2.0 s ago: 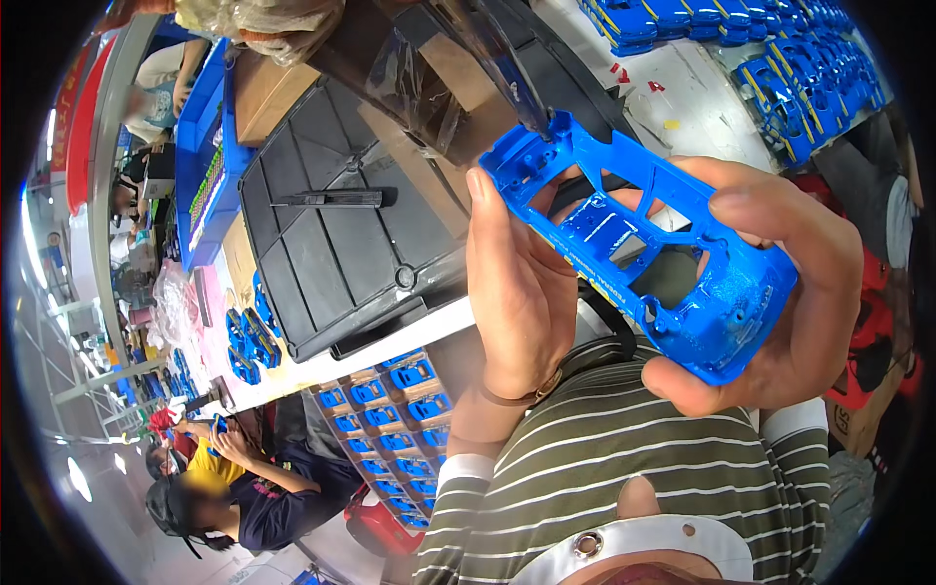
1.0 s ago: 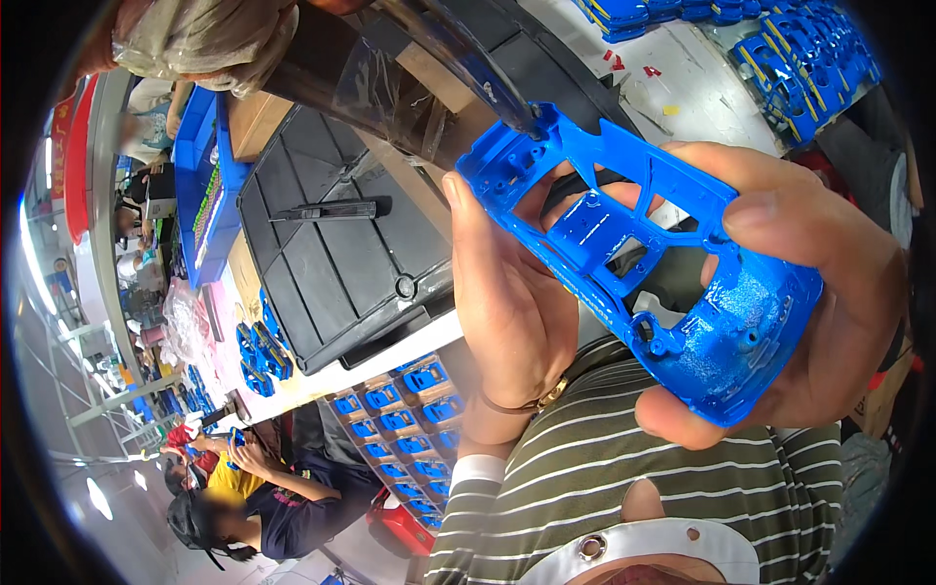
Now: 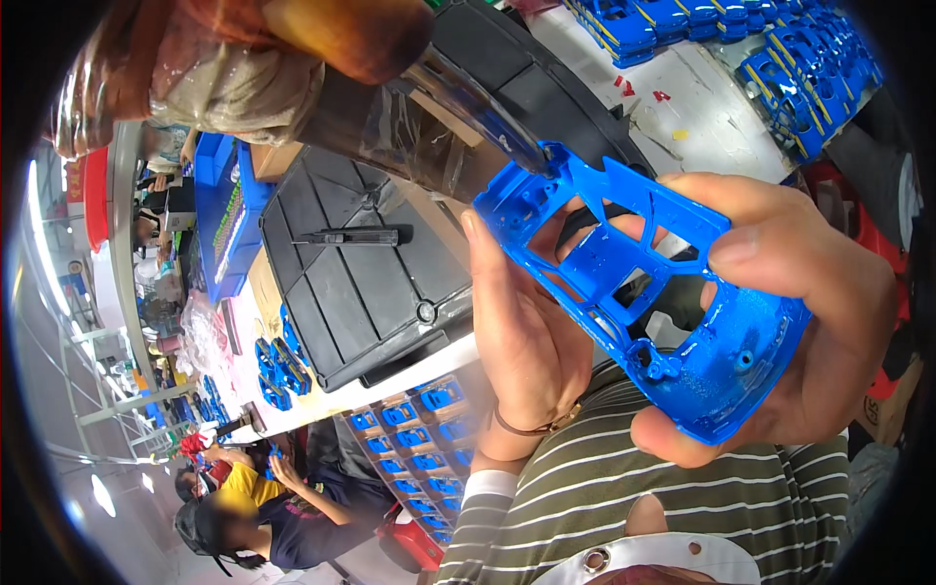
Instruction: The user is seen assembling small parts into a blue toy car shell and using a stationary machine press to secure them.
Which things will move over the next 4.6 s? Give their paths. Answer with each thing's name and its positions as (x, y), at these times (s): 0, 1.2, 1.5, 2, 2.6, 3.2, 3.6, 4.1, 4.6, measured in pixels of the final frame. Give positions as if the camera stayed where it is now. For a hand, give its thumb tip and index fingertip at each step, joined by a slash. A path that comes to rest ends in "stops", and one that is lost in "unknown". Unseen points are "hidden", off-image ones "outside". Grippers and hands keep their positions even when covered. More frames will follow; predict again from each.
blue toy car shell: (646, 285) (647, 252) (647, 308) (538, 438) (642, 294) (648, 247) (656, 259) (646, 263) (647, 244)
left hand: (468, 204)/(559, 164) (476, 216)/(552, 172) (487, 244)/(591, 212) (438, 430)/(506, 370) (516, 289)/(557, 234) (484, 253)/(539, 199) (477, 265)/(538, 209) (473, 273)/(536, 215) (493, 246)/(549, 201)
right hand: (642, 447)/(713, 252) (648, 374)/(704, 221) (677, 388)/(716, 312) (603, 473)/(575, 451) (683, 382)/(716, 270) (685, 367)/(729, 155) (698, 404)/(750, 182) (716, 423)/(747, 204) (690, 366)/(732, 172)

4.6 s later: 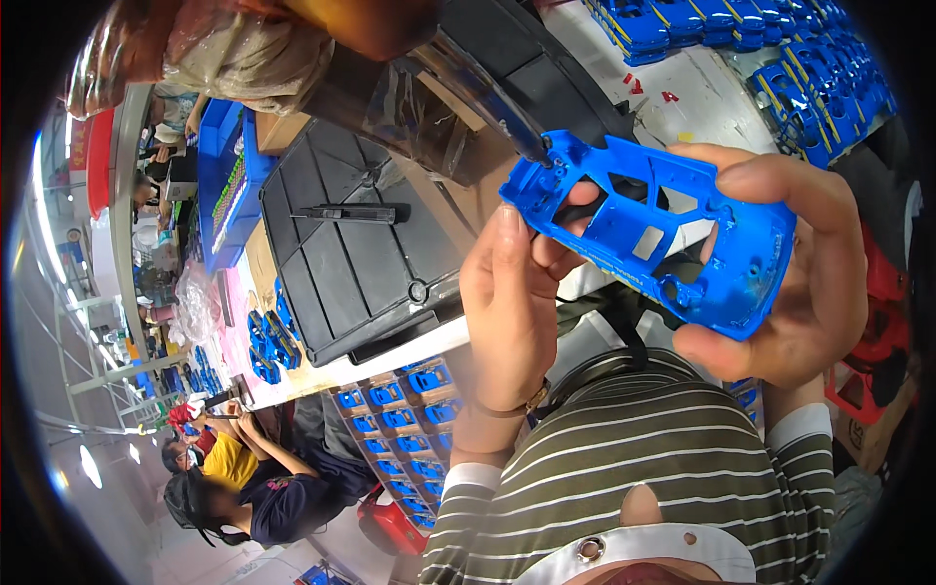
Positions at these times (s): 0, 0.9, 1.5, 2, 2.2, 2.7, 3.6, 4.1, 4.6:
blue toy car shell: (651, 231) (590, 425) (259, 291) hidden hidden hidden hidden hidden hidden
blue toy car shell: (788, 113) hidden hidden (812, 125) (798, 117) (747, 264) (664, 415) (632, 343) (671, 316)
small red plastic part: (670, 97) (670, 97) (670, 97) (670, 97) (670, 97) (670, 97) (670, 97) (671, 94) (706, 136)
left hand: (492, 219)/(554, 180) (502, 352)/(573, 341) (262, 278)/(244, 278) (228, 308)/(216, 298) (264, 381)/(261, 348) (754, 316)/(723, 186) (651, 467)/(677, 366) (630, 394)/(614, 288) (657, 391)/(653, 281)
right hand: (683, 362)/(744, 165) (649, 472)/(648, 447) (661, 402)/(675, 343) (815, 180)/(830, 158) (801, 168)/(813, 148) (768, 308)/(772, 276) (678, 370)/(652, 327) (692, 103)/(683, 87) (720, 128)/(703, 122)

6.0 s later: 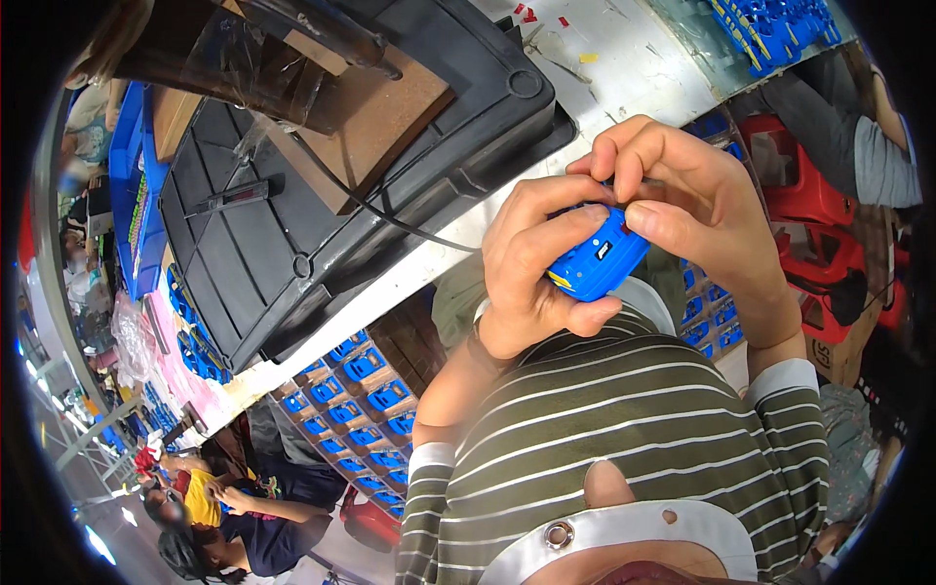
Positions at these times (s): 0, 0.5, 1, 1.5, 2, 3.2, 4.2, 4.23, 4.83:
blue toy car shell: (598, 256) (585, 262) (578, 268) (573, 262) (575, 259) (572, 275) (527, 202) (528, 198) (490, 171)
small red plastic part: (626, 227) (613, 230) (608, 232) (604, 233) (600, 235) hidden hidden hidden hidden
left hand: (632, 315)/(596, 211) (625, 316)/(595, 212) (610, 317)/(588, 231) (608, 319)/(575, 213) (614, 312)/(562, 209) (616, 308)/(572, 225) (363, 165)/(449, 120) (363, 163)/(451, 120) (326, 164)/(415, 105)
right hand: (634, 217)/(625, 197) (620, 220)/(618, 216) (609, 228)/(602, 229) (611, 210)/(604, 212) (607, 220)/(610, 210) (601, 232)/(609, 216) (550, 310)/(607, 118) (548, 315)/(615, 95) (489, 283)/(524, 9)

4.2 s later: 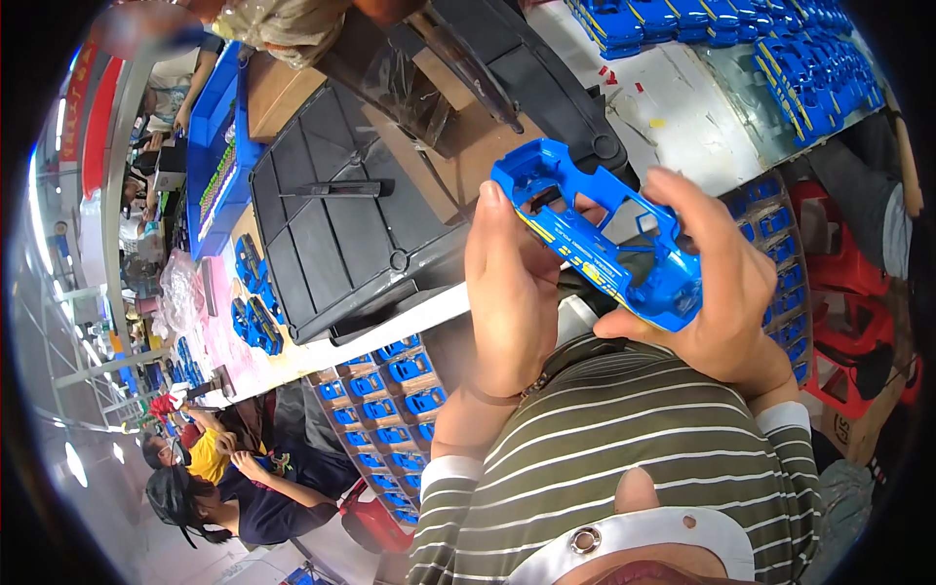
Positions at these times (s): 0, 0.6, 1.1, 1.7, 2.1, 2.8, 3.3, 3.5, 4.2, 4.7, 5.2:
blue toy car shell: (600, 237) (580, 213) (593, 220) (598, 225) (595, 226) (596, 224) (596, 223) (597, 225) (594, 220) (603, 217) (598, 299)
left hand: (482, 189)/(547, 167) (454, 183)/(526, 152) (427, 197)/(513, 143) (452, 175)/(533, 144) (454, 179)/(537, 148) (455, 182)/(535, 147) (454, 179)/(534, 146) (452, 182)/(535, 149) (449, 175)/(536, 145) (480, 194)/(549, 154) (479, 230)/(580, 251)
right hand: (600, 328)/(668, 172) (565, 292)/(621, 125) (597, 304)/(599, 116) (597, 332)/(618, 91) (609, 331)/(566, 96) (592, 330)/(614, 90) (578, 322)/(628, 77) (588, 321)/(626, 84) (579, 326)/(613, 79) (588, 248)/(640, 133) (652, 340)/(650, 328)

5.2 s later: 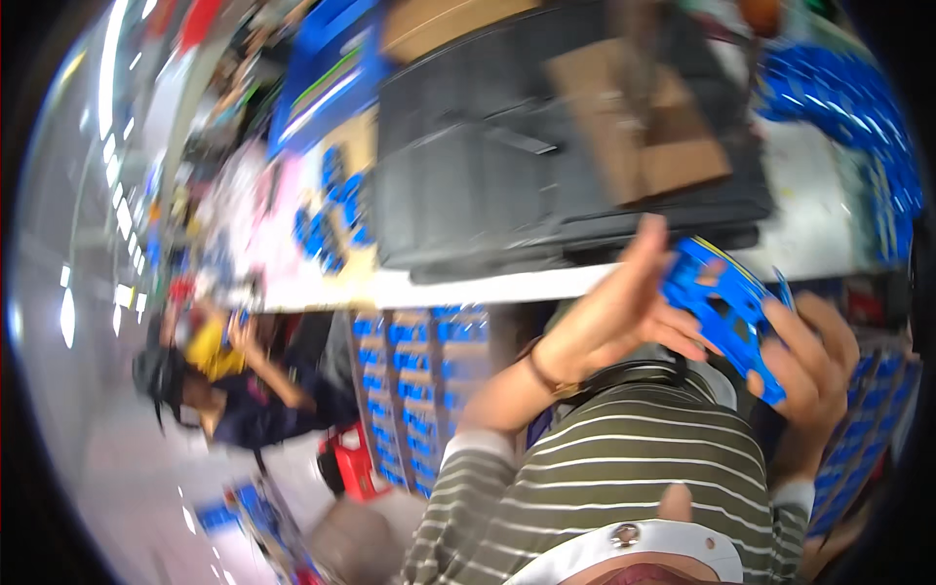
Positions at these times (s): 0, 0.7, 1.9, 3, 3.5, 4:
blue toy car shell: (725, 314) (280, 305) hidden hidden hidden hidden
blue toy car shell: hidden hidden (891, 191) (744, 318) stops
small red plastic part: (778, 147) (778, 147) (778, 147) (778, 147) (781, 145) (788, 283)
left hand: (641, 215)/(708, 269) (290, 305)/(273, 306) (511, 304)/(530, 296) (758, 334)/(765, 289) (756, 400)/(758, 286) (764, 347)/(760, 283)
right hand: (756, 364)/(768, 349) (761, 319)/(766, 290) unknown

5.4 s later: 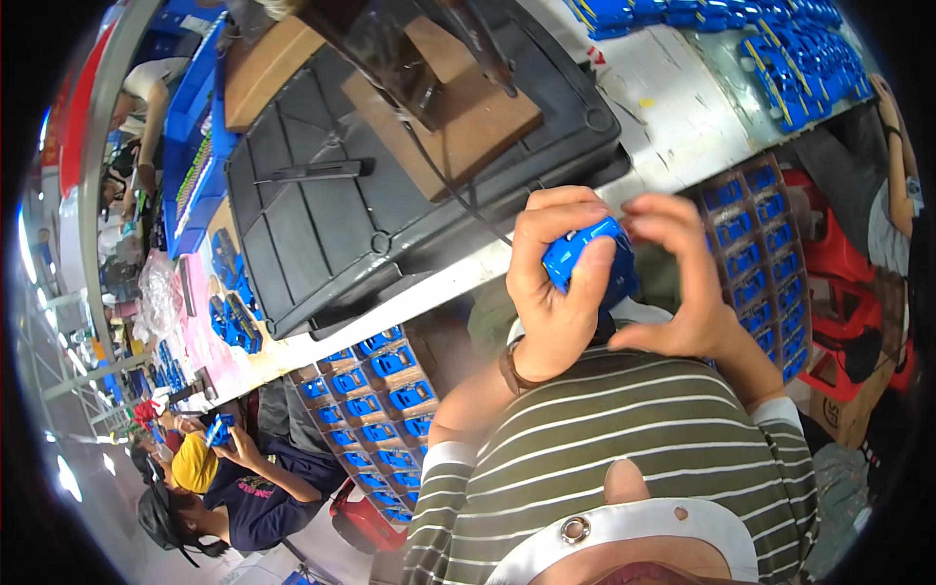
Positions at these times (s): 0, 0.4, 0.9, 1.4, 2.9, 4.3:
blue toy car shell: (591, 260) (599, 221) (596, 188) stops
left hand: (610, 241)/(592, 213) (467, 159)/(545, 140) (434, 136)/(525, 101) (434, 154)/(494, 90) (422, 120)/(521, 88) (400, 128)/(519, 86)
right hand: (613, 328)/(631, 224) (614, 286)/(639, 210) (594, 272)/(644, 107) (595, 308)/(629, 55) (581, 315)/(627, 80) (585, 308)/(627, 86)

